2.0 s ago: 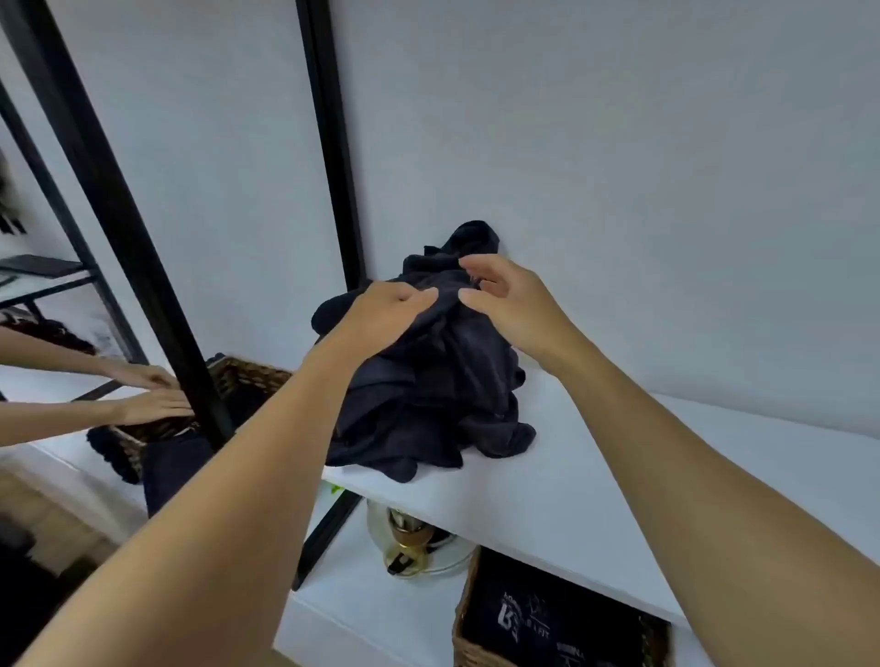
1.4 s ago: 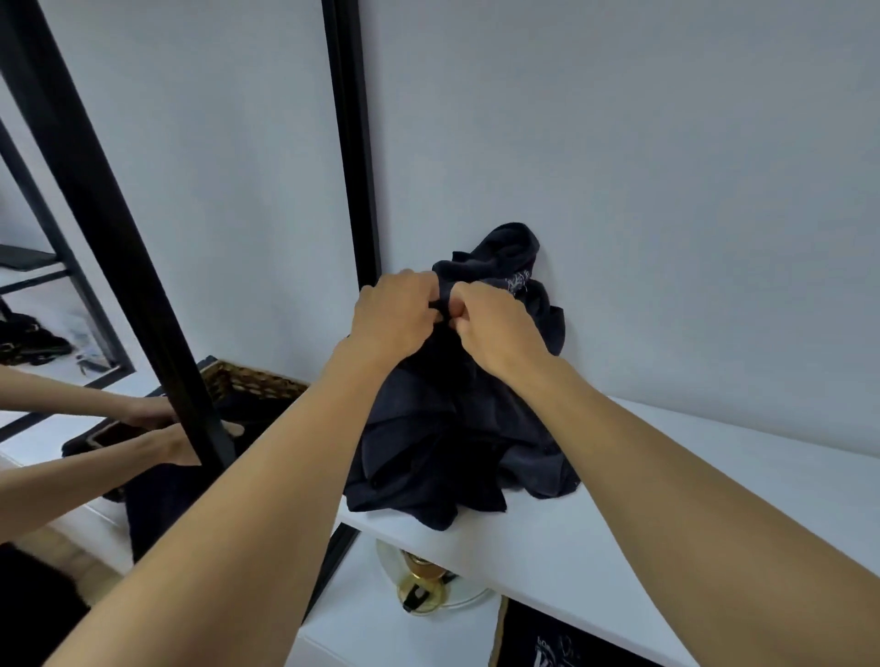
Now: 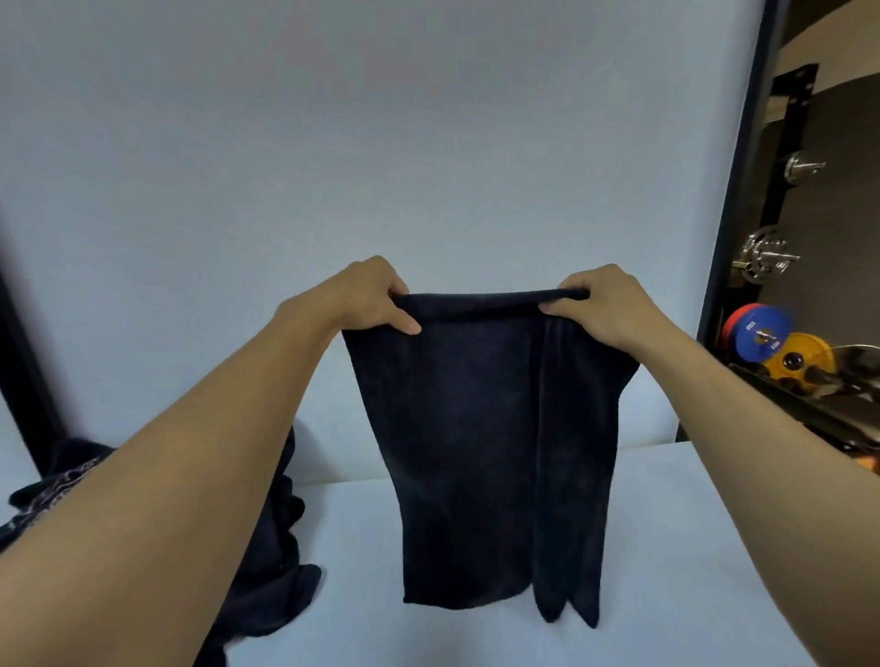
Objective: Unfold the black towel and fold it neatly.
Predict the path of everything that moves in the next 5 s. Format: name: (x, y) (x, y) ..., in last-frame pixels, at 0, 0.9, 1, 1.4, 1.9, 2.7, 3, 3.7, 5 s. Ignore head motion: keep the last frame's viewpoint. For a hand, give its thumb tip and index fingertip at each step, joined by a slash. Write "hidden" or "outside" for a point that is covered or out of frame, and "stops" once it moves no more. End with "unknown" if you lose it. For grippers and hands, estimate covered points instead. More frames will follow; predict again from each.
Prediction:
black towel with white logo: (495, 433) (442, 442) (415, 459) (403, 469) (395, 462) (424, 403) (442, 393) (426, 432) (436, 421)
left hand: (418, 332)/(410, 325) (353, 313)/(362, 301) (367, 317)/(378, 307) (380, 323)/(396, 314) (354, 327)/(368, 316) (299, 284)/(303, 270) (304, 260)/(305, 245) (291, 264)/(291, 249) (301, 268)/(300, 251)
right hand: (542, 301)/(547, 311) (580, 320)/(580, 334) (530, 406)/(539, 418) (420, 552)/(463, 568) (423, 511)/(429, 541) (541, 320)/(550, 322) (574, 285)/(582, 289) (523, 297)/(513, 325) (569, 308)/(572, 270)

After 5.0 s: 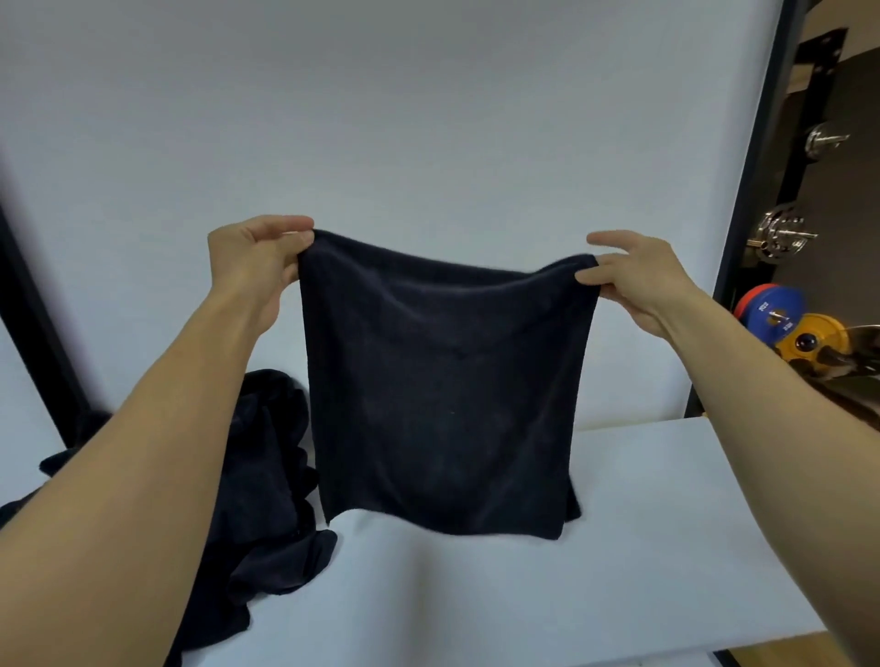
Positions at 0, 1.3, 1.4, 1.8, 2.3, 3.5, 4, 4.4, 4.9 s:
black towel with white logo: (447, 392) (500, 334) (502, 397) (486, 558) (475, 515) (481, 548) (472, 557) (464, 547) (473, 534)
left hand: (312, 241)/(311, 224) (326, 271)/(345, 253) (321, 345)/(343, 326) (328, 551)/(346, 534) (365, 463)/(361, 449) outside/(498, 612) (427, 639)/(444, 613) (421, 599)/(424, 598) (427, 649)/(425, 603)
right hand: (580, 281)/(583, 242) (641, 247)/(652, 238) (651, 326)/(664, 316) (623, 508)/(609, 501) (565, 448)/(566, 438) (535, 621)/(534, 571) outside/(514, 637) (530, 594)/(513, 574) (524, 623)/(514, 612)

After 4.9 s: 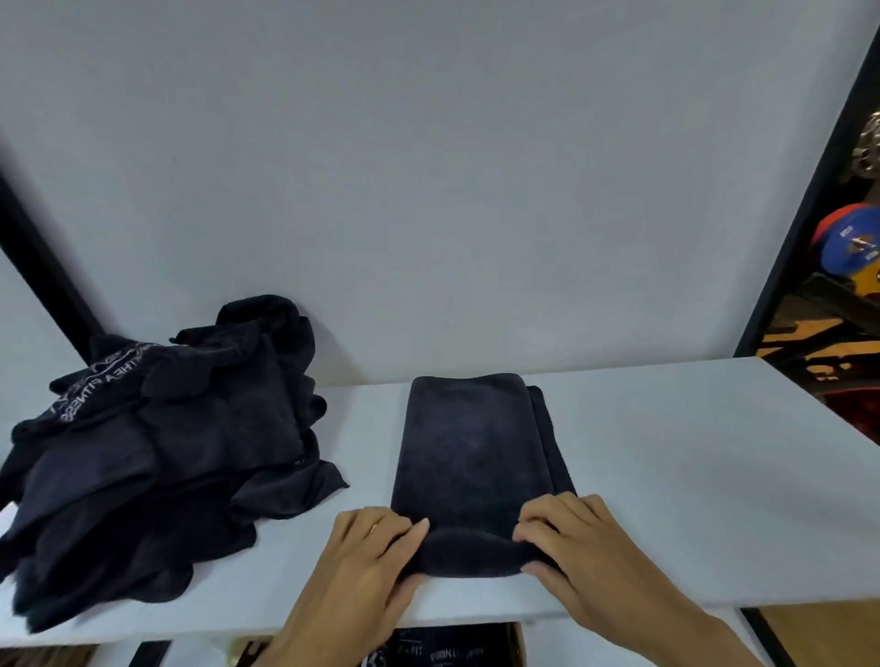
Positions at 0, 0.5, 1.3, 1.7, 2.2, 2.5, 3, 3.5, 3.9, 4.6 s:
black towel with white logo: (477, 474) (523, 464) (508, 455) (506, 436) (497, 423) (493, 413) (489, 387) (493, 372) (706, 373) (785, 366)
left hand: (423, 581)/(426, 536) (433, 518)/(447, 501) (448, 479)/(459, 469) (460, 487)/(452, 456) (457, 433)/(450, 410) (462, 427)/(456, 409) (476, 397)/(456, 377) (475, 363)/(440, 355) (668, 352)/(637, 328) (748, 359)/(726, 346)
right hand: (525, 567)/(516, 554) (537, 499)/(530, 491) (527, 469)/(524, 466) (514, 446)/(503, 444) (504, 441)/(496, 417) (502, 411)/(495, 405) (487, 392)/(495, 399) (497, 398)/(501, 368) (702, 363)/(695, 377) (773, 358)/(768, 347)

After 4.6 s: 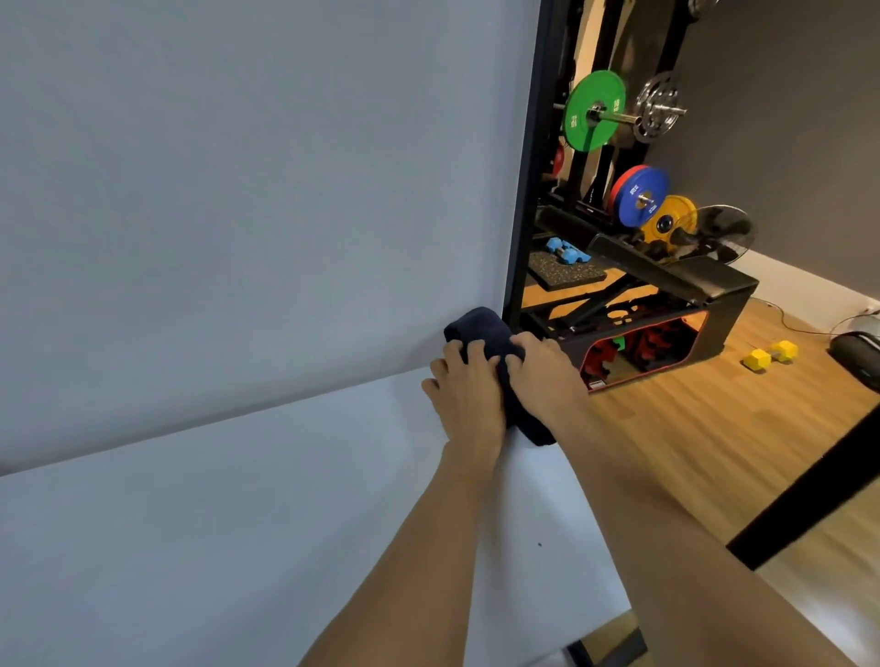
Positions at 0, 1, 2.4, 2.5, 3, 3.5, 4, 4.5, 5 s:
left hand: (490, 355)/(474, 340) outside outside outside outside outside outside unknown
right hand: (511, 351)/(513, 336) outside outside outside (12, 126)/outside (222, 267)/(203, 248) outside unknown

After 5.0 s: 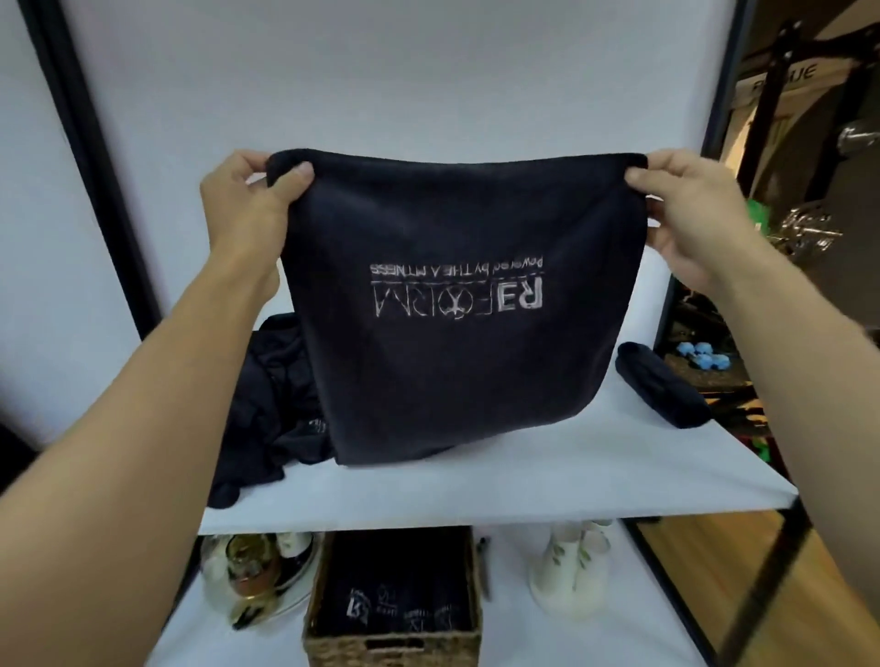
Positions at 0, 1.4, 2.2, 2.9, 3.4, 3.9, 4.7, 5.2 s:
black towel with white logo: (461, 309) (442, 459) (445, 469) (443, 463) (451, 301) (491, 284) (476, 344) (477, 399)
left hand: (311, 163)/(291, 162) (375, 359)/(375, 361) (352, 388)/(346, 392) (356, 390)/(351, 389) (353, 238)/(352, 228) (361, 205)/(368, 194) (365, 327)/(385, 327) (391, 364)/(402, 354)
right hand: (627, 173)/(626, 168) (484, 360)/(482, 361) (506, 385)/(510, 381) (480, 386)/(480, 382) (537, 214)/(537, 209) (591, 185)/(591, 180) (590, 333)/(590, 309) (559, 365)/(562, 356)

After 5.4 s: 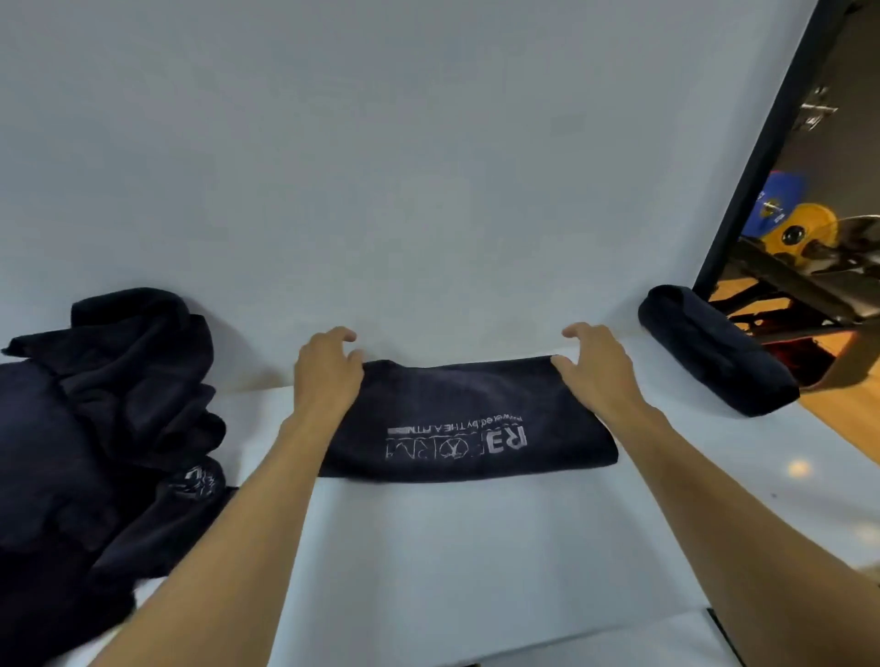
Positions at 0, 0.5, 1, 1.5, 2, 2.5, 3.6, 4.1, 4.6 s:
black towel with white logo: (465, 419) (462, 424) (441, 512) (436, 544) (428, 519) (432, 508) (433, 472) (437, 442) (439, 415)
left hand: (355, 352)/(353, 337) (344, 420)/(320, 395) (429, 486)/(429, 455) outside/(415, 649) (373, 564)/(385, 557) (389, 619)/(374, 569) (389, 468)/(388, 480) (408, 454)/(399, 444) (409, 407)/(401, 390)
right hand: (555, 357)/(564, 333) (531, 379)/(539, 370) (516, 569)/(516, 505) outside/(483, 643) (508, 551)/(477, 518) (482, 570)/(476, 563) (468, 519)/(465, 470) (464, 424)/(459, 413) (452, 391)/(451, 395)

